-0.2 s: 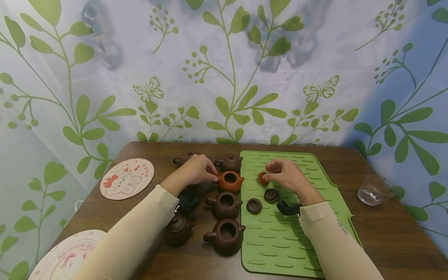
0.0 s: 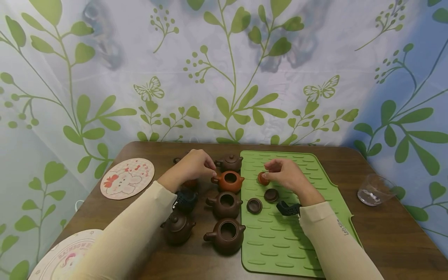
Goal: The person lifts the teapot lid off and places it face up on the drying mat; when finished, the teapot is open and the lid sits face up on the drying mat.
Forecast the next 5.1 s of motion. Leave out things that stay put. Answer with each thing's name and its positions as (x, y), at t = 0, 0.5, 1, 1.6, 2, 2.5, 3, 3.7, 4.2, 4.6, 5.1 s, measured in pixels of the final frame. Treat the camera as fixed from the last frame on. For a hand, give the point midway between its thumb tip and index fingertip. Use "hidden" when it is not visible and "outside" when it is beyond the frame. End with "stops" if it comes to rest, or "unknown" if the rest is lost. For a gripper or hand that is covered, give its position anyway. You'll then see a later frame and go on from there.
small dark brown teapot lid: (232, 159) (232, 159) (232, 159) (230, 159) (230, 159) (230, 159) (231, 157) (241, 155) (254, 156) (255, 164) (251, 178)
left hand: (219, 173) (217, 163) (218, 160) (223, 163) stops
right hand: (267, 171) (260, 168) (243, 161) (234, 158) (233, 157) (232, 157) (233, 154) (241, 147) (253, 156) (255, 167) (251, 181)

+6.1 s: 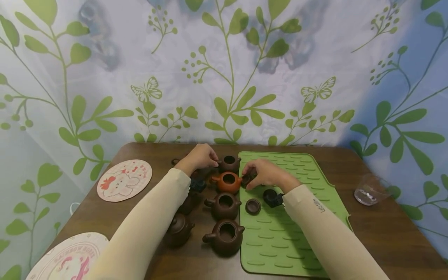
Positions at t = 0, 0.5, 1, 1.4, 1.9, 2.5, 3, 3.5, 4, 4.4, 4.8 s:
left hand: (221, 164) (221, 164) (221, 164) (221, 164) (218, 163) (219, 163) (187, 181) (165, 213) (167, 222) stops
right hand: (248, 183) (248, 180) (249, 175) (250, 171) (249, 171) (243, 171) (224, 187) (184, 220) (175, 225) stops

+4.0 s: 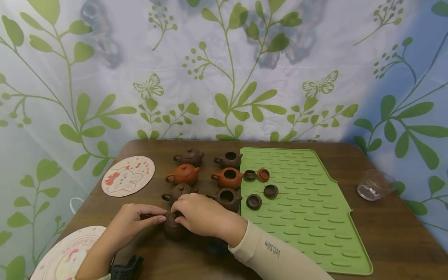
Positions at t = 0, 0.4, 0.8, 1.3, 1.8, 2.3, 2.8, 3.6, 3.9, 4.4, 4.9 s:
dark brown teapot lid: (176, 216) (174, 217) (175, 216) (175, 217) (175, 213) (179, 208) (227, 188) (263, 190) (268, 195) (272, 202) (272, 204)
right hand: (176, 219) (174, 218) (173, 218) (173, 218) (170, 216) (177, 206) (219, 186) (260, 191) (266, 198) (271, 206) (272, 207)

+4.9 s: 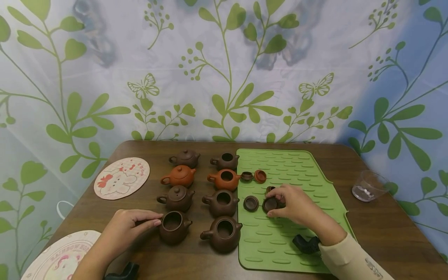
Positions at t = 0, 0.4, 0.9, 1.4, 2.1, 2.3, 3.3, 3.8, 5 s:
dark brown teapot lid: (177, 192) (177, 192) (177, 192) (177, 192) (177, 192) (176, 191) (176, 192) (176, 191) (196, 177)
right hand: (269, 209) (271, 208) (270, 199) (240, 192) (180, 192) (174, 193) (175, 194) (175, 193) (197, 176)

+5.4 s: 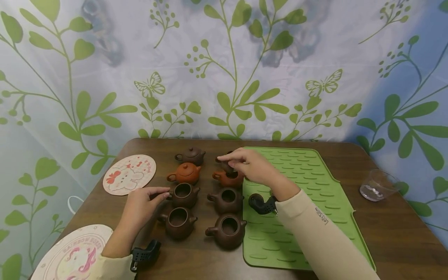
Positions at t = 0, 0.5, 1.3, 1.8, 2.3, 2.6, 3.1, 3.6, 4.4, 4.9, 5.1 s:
dark brown teapot lid: (229, 166) (263, 159) (280, 168) (281, 173) stops
left hand: (171, 193) (171, 193) (171, 193) (171, 193) (171, 192) (171, 193) (171, 193) (172, 193) (178, 175) (175, 169) (178, 172)
right hand: (227, 161) (259, 158) (279, 168) (280, 174) (280, 172) (280, 171) (284, 167) (280, 164) (233, 160) (194, 165) (185, 168)

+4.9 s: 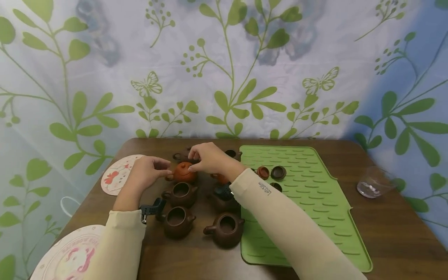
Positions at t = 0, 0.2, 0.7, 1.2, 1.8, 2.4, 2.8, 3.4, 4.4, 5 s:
larger orange teapot lid: (183, 168) (184, 167) (182, 168) (183, 168) (187, 163) (207, 159) (238, 155) (284, 165) (298, 183) (293, 187)
right hand: (192, 164) (183, 167) (182, 167) (182, 167) (188, 161) (210, 155) (240, 146) (282, 164) (298, 185) (295, 189)

